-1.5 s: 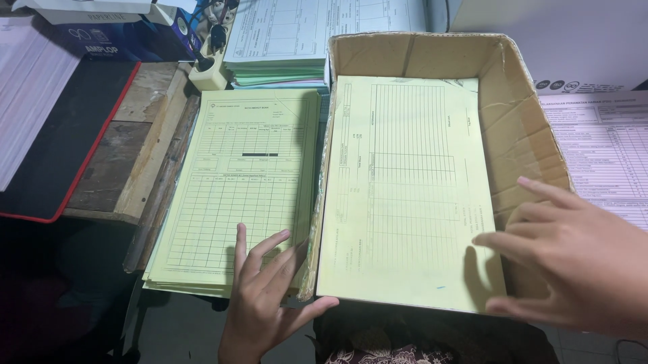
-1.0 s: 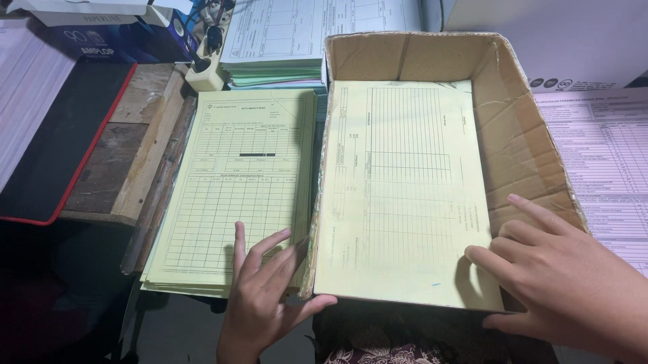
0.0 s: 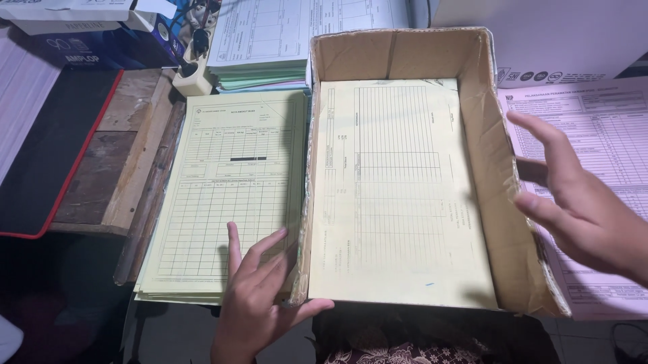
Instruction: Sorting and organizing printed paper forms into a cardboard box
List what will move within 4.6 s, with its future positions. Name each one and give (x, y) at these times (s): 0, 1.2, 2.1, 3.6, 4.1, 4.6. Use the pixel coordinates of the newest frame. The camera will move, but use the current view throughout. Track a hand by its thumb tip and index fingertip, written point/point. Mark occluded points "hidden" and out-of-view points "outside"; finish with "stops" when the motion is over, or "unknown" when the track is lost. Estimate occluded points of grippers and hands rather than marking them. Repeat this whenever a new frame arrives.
open cardboard box: (410, 172) (412, 170) (424, 168) stops
pink checklist form: (597, 167) (597, 167) (597, 167) hidden hidden (538, 171)
left hand: (337, 306)/(301, 250) (338, 304)/(303, 257) (281, 308)/(249, 265) (422, 126)/(446, 106) (405, 105)/(429, 85) (401, 143)/(438, 53)
right hand: (519, 192)/(508, 117) (491, 320)/(516, 232) (552, 220)/(567, 215) unknown

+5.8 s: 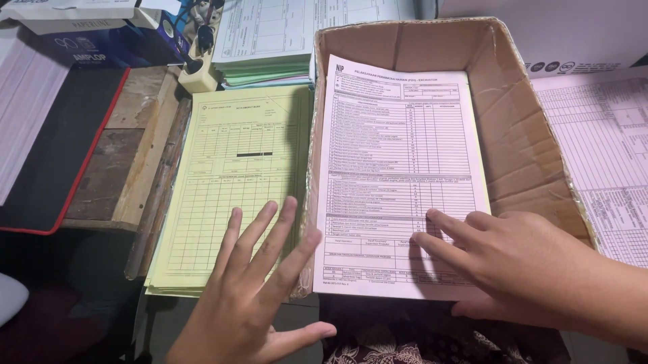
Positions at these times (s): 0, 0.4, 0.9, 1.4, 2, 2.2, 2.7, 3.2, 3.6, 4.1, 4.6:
open cardboard box: (430, 162) (430, 162) (416, 162) (421, 163) (438, 166) (447, 166) (445, 167) (442, 161) (448, 166) (430, 162) (432, 161)
yellow grid form with black bar: (236, 180) (236, 180) (236, 180) (236, 180) (236, 180) (236, 180) (239, 181) (236, 163) (375, 182) (414, 170) (416, 173)
left hand: (341, 332)/(319, 235) (337, 302)/(299, 238) (338, 300)/(311, 245) (330, 318)/(296, 238) (281, 279)/(288, 263) (274, 279)/(281, 263) (263, 271)/(263, 268) (182, 227)/(175, 211) (510, 306)/(516, 290) (525, 288)/(530, 278) (517, 291)/(532, 272)
right hand: (454, 317)/(422, 238) (471, 306)/(447, 214) (545, 332)/(539, 202) (505, 321)/(511, 209) (533, 312)/(540, 209) (533, 305)/(544, 209) (530, 302)/(544, 206) (522, 305)/(532, 213) (528, 301)/(537, 211) (533, 292)/(530, 213) (535, 291)/(530, 214)

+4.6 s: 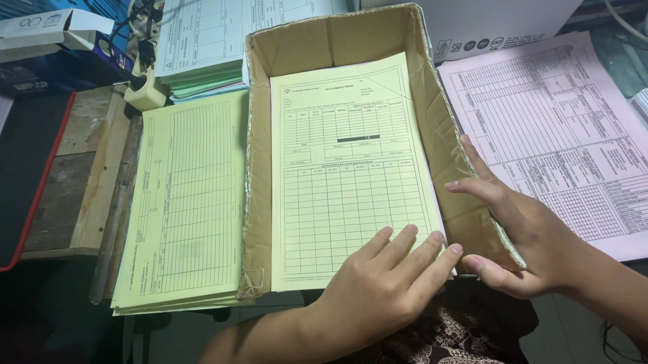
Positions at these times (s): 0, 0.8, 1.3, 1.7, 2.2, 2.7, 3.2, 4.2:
left hand: (442, 266)/(453, 246) (278, 342)/(221, 242) (300, 298)/(263, 251) (238, 333)/(247, 227) (178, 76)/(255, 57) (212, 109)/(248, 106) (282, 315)/(221, 227) (285, 302)/(271, 245)
right hand: (467, 263)/(452, 191) (477, 304)/(464, 185) (440, 293)/(433, 197) (498, 302)/(453, 179) (506, 19)/(406, 59) (517, 40)/(387, 48) (446, 296)/(430, 195) (420, 305)/(405, 230)

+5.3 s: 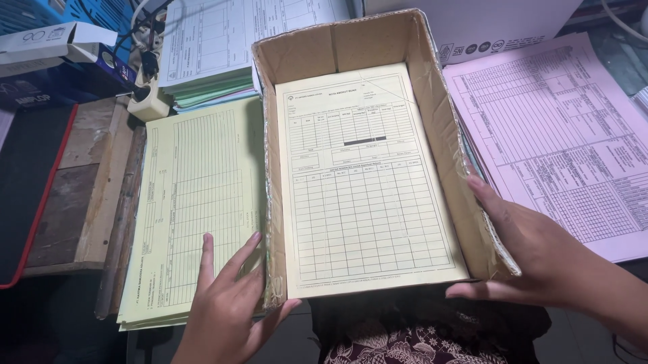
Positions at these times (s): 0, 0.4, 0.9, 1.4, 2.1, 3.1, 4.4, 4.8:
open cardboard box: (367, 160) (363, 161) (375, 165) (375, 165) (375, 165) (375, 165) (375, 165) (564, 133)
pink form with sideways tables: (552, 140) (552, 140) (552, 140) (562, 139) (559, 168) (373, 181) (516, 152) (516, 152)
left hand: (301, 305)/(279, 267) (303, 310)/(282, 256) (282, 345)/(268, 246) (453, 253)/(466, 180) (547, 155)/(542, 152) (340, 176)/(316, 176) (537, 291)/(474, 202) (541, 286)/(488, 222)
right hand: (458, 294)/(474, 180) (493, 312)/(473, 174) (515, 194)/(499, 146) (504, 172)/(505, 165) (571, 188)/(571, 183) (460, 264)/(444, 200) outside outside

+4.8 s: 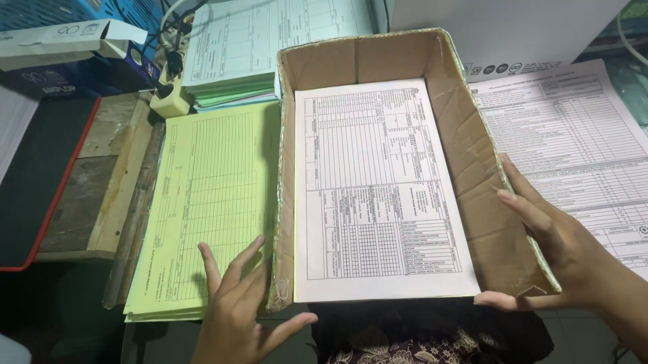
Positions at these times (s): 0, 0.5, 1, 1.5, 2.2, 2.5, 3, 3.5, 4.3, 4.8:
open cardboard box: (390, 174) (383, 181) (383, 181) (383, 181) (383, 181) (383, 181) (248, 170) (227, 168) (251, 172) (257, 172)
yellow lined form: (213, 200) (213, 200) (207, 208) (283, 153) (206, 190) (222, 180) (231, 177) stops
left hand: (317, 316)/(279, 245) (249, 290)/(226, 249) (194, 278)/(192, 250) (231, 316)/(247, 269) (134, 288)/(151, 278) (156, 286)/(161, 264) (125, 295)/(104, 278) (146, 284)/(112, 227) (121, 142)/(152, 140) (139, 85)/(175, 92)
right hand: (483, 304)/(503, 194) (513, 256)/(483, 203) (403, 208)/(397, 170) (325, 180)/(290, 147) (266, 219)/(227, 186) (245, 313)/(257, 208) (275, 303)/(268, 183) (273, 299)/(277, 181) (298, 138)/(310, 123) (290, 90)/(299, 68)

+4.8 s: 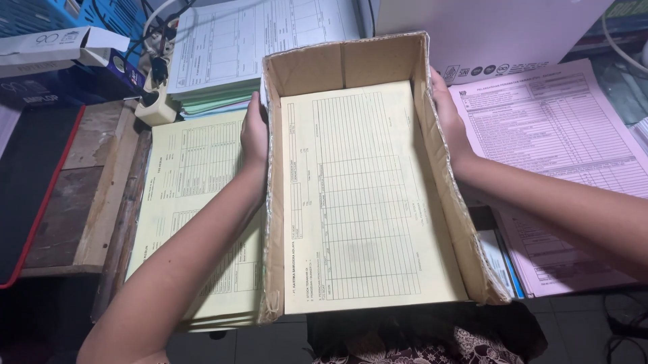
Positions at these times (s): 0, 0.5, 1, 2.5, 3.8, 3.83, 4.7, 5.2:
left hand: (254, 96)/(275, 101) (254, 241)/(260, 207) (321, 316)/(260, 236) (322, 320)/(262, 231) (320, 321)/(287, 233) (320, 321)/(287, 234) (320, 315)/(293, 234) (309, 316)/(296, 238)
right hand: (439, 90)/(429, 65) (503, 208)/(465, 207) (454, 331)/(490, 231) (455, 313)/(452, 218) (458, 310)/(448, 220) (456, 309)/(445, 223) (470, 314)/(458, 210) (468, 315)/(461, 214)

